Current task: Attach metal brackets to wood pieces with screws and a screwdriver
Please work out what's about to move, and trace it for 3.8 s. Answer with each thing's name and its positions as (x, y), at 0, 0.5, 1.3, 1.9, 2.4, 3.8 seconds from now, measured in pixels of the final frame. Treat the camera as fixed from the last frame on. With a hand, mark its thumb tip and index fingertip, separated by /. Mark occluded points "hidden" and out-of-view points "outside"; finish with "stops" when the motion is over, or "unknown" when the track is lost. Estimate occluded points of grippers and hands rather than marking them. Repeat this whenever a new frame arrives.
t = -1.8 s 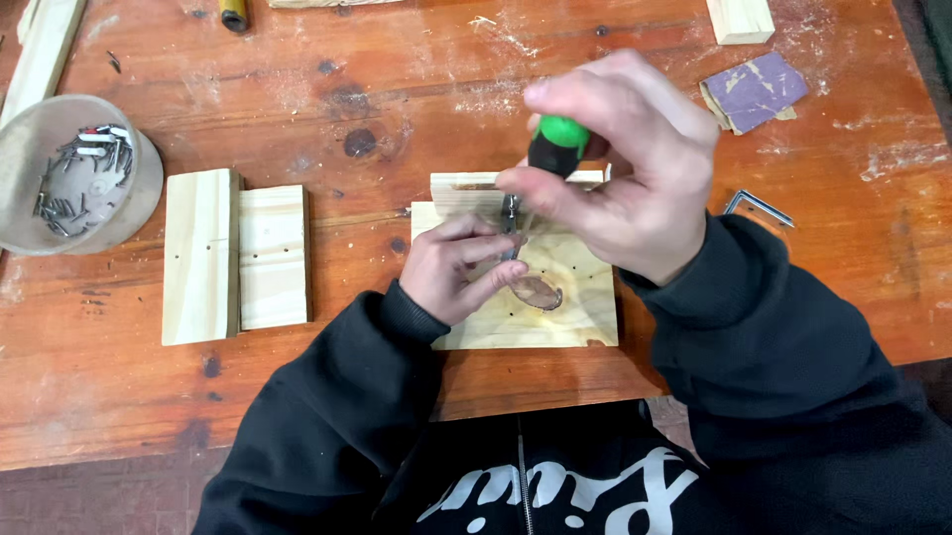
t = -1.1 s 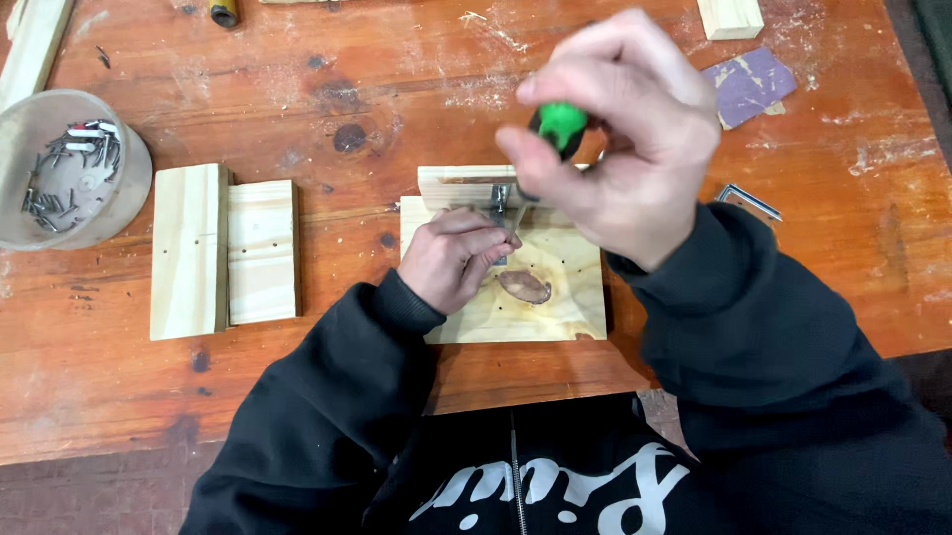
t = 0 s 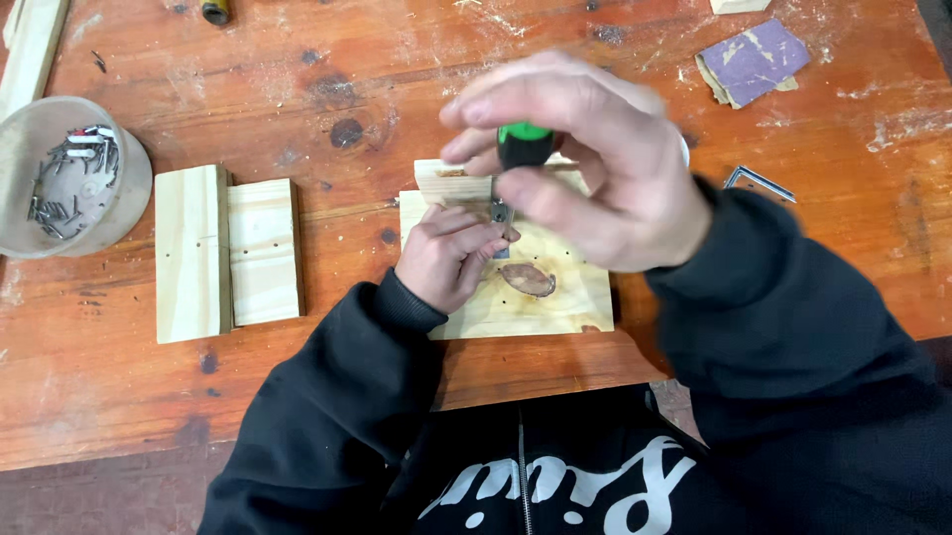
green and black screwdriver: (521, 155) (504, 192) (580, 196) (726, 292) (654, 270) (644, 249)
wooden base with bracketed upright board: (509, 254) (508, 253) (510, 247) (500, 252) (499, 234) (490, 225)
left hand: (499, 242)/(515, 236) (487, 243)/(510, 242) (489, 257)/(500, 238) (516, 354)/(493, 245) (524, 336)/(496, 238) (555, 337)/(567, 279)
right hand: (506, 173)/(476, 113) (474, 209)/(463, 171) (586, 158)/(612, 123) (732, 309)/(759, 286) (657, 286)/(664, 270) (589, 309)/(597, 286)

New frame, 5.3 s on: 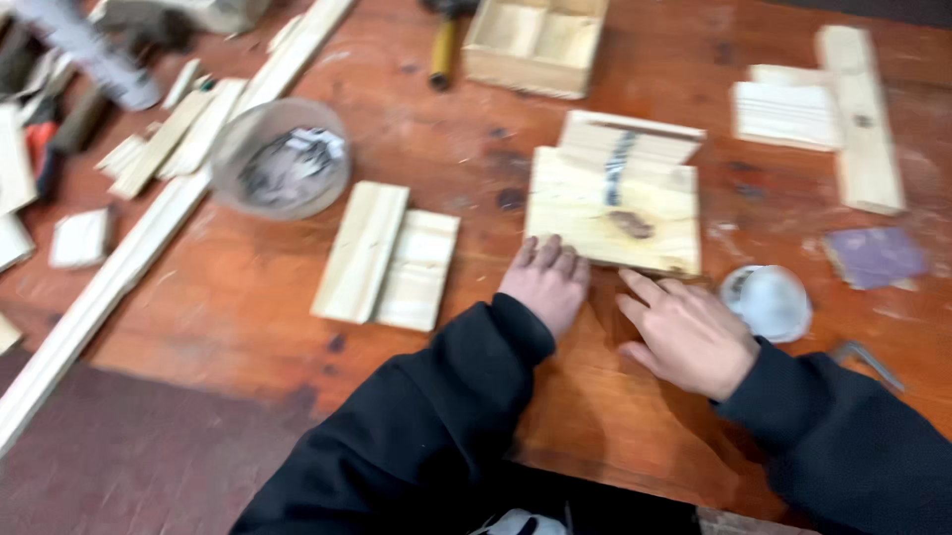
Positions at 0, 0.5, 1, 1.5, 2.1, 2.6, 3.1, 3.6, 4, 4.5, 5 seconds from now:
small wood block with two holes: (418, 269) (418, 269) (451, 290) (563, 337) (640, 361) (661, 357) (661, 357) (661, 357) (661, 357) (661, 357) (642, 362)
metal L-bracket: (854, 348) (854, 348) (854, 348) (854, 348) (854, 348) (854, 348) (853, 343) (882, 370) (704, 360) (664, 346) (672, 347)
left hand: (580, 277)/(584, 262) (455, 371)/(461, 341) (452, 354)/(437, 354) (519, 380)/(503, 342) (574, 389)/(585, 324) (791, 414)/(771, 389) (797, 380)/(769, 373) (796, 371)/(792, 370) (667, 326)/(670, 326) (660, 320)/(659, 318) (621, 416)/(620, 328)
right hand: (629, 352)/(623, 301) (476, 288)/(462, 253) (482, 265)/(485, 241) (621, 350)/(625, 326) (750, 415)/(737, 381) (840, 418)/(844, 399) (883, 405)/(895, 389) (910, 429)/(911, 424) (698, 414)/(703, 404) (667, 355)/(669, 335) (683, 341)/(675, 334)

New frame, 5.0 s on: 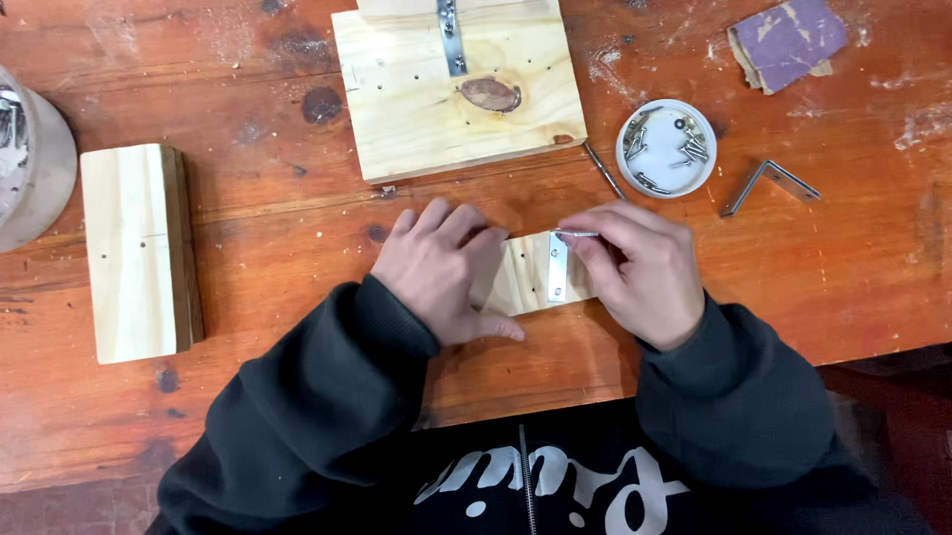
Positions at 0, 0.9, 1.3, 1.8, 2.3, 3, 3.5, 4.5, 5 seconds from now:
small wood block with two holes: (531, 272) (512, 272) (516, 284) (514, 284) (515, 286) (511, 285) (509, 286) (575, 288) (575, 288)
metal L-bracket: (558, 247) (551, 261) (529, 271) (521, 257) stops
left hand: (522, 341)/(499, 237) (476, 325)/(470, 244) (504, 339)/(494, 246) (518, 314)/(498, 247) (518, 307)/(501, 248) (507, 291)/(501, 249) (507, 291)/(501, 249) (567, 328)/(525, 336) (667, 339)/(679, 243)
right hand: (569, 234)/(558, 229) (568, 253)/(558, 250) (534, 250)/(531, 255) (529, 237)/(532, 241) (531, 242)/(533, 241) (530, 240)/(532, 242) (531, 242)/(533, 242) (578, 286)/(579, 263) (697, 169)/(692, 164)

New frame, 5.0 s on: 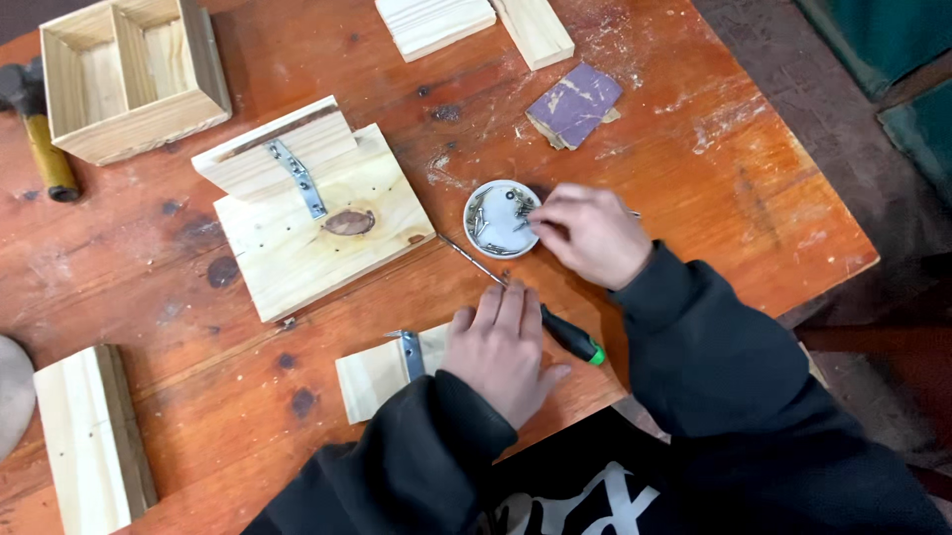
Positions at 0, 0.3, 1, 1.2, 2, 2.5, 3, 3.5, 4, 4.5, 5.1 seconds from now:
small screw: hidden hidden hidden (534, 240) (487, 323) (433, 350) (397, 351) (395, 345) (399, 350) (403, 352) (411, 351)
left hand: (560, 374)/(532, 292) (570, 337)/(512, 248) (579, 367)/(516, 269) (580, 361)/(515, 267) (495, 327)/(499, 300) (394, 357)/(394, 350) (415, 393)/(384, 342) (423, 400)/(393, 341) (421, 397)/(390, 337) (424, 401)/(385, 336) (463, 425)/(468, 401)
right hand: (535, 226)/(531, 223) (533, 233)/(530, 231) (536, 229)/(535, 232) (542, 237)/(547, 241) (494, 334)/(491, 335) (436, 347)/(426, 349) (406, 351)/(397, 354) (403, 354)/(396, 356) (399, 357)/(395, 354) (402, 352)/(400, 353) (459, 363)/(464, 352)

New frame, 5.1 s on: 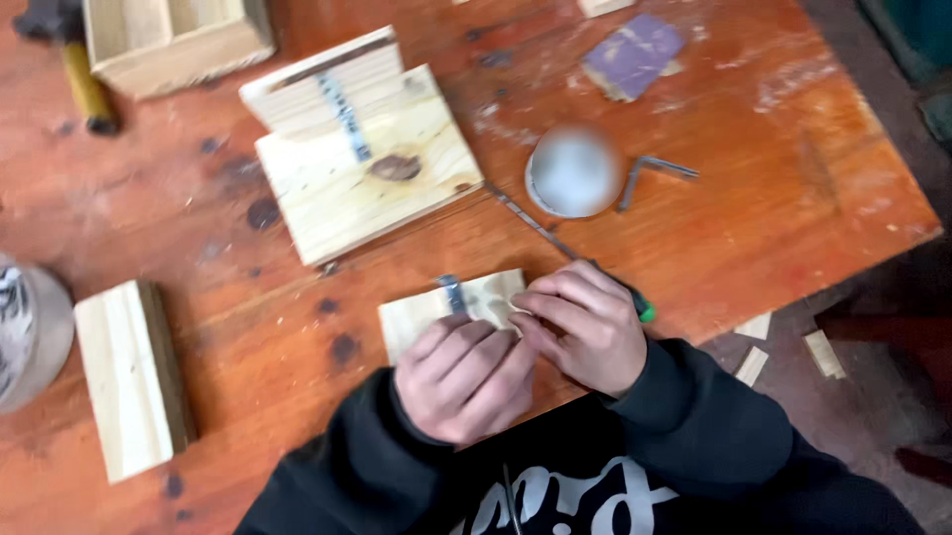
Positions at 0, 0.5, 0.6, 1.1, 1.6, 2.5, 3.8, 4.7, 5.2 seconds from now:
green and black screwdriver: (576, 259) (605, 266) (606, 266) (649, 248) (516, 251) (431, 275) (388, 294) (404, 296) (386, 319)
small wood block with two holes: (446, 311) (446, 311) (446, 311) (492, 310) (475, 313) stops
left hand: (523, 366)/(527, 343) (585, 297)/(573, 273) (578, 297)/(572, 272) (493, 305)/(488, 302) (450, 317)/(440, 300) (455, 306)/(451, 294) stops
right hand: (511, 309)/(516, 298) (610, 308)/(625, 272) (614, 308)/(623, 276) (687, 264)/(734, 217) (580, 212)/(618, 104) (450, 268)/(486, 177) (422, 298)/(440, 222) (407, 302)/(432, 250) (404, 321)/(410, 283)

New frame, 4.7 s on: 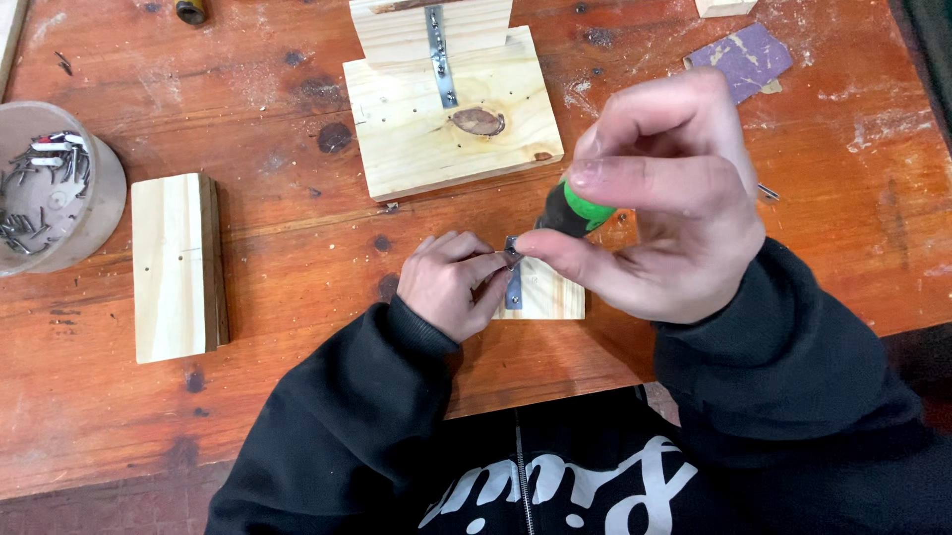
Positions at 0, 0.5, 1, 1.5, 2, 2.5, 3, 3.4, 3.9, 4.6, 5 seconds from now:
green and black screwdriver: (561, 215) (542, 233) (554, 225) (555, 214) (537, 230) (543, 250) (521, 254) (534, 250) (549, 238) (538, 215) (525, 217)
left hand: (512, 273)/(515, 259) (510, 270)/(509, 261) (509, 271)/(511, 260) (507, 269)/(514, 255) (516, 264)/(514, 261) (509, 263)/(524, 253) (501, 268)/(489, 269) (513, 255)/(515, 255) (499, 256)/(518, 245) (493, 256)/(503, 264) (500, 253)/(515, 240)
right hand: (523, 235)/(595, 178) (518, 253)/(562, 207) (522, 234)/(562, 195) (518, 238)/(536, 170) (511, 241)/(503, 189) (533, 268)/(525, 222) (451, 310)/(450, 265) (535, 281)/(528, 207) (518, 270)/(523, 198) (480, 248)/(515, 159) (532, 242)/(503, 184)

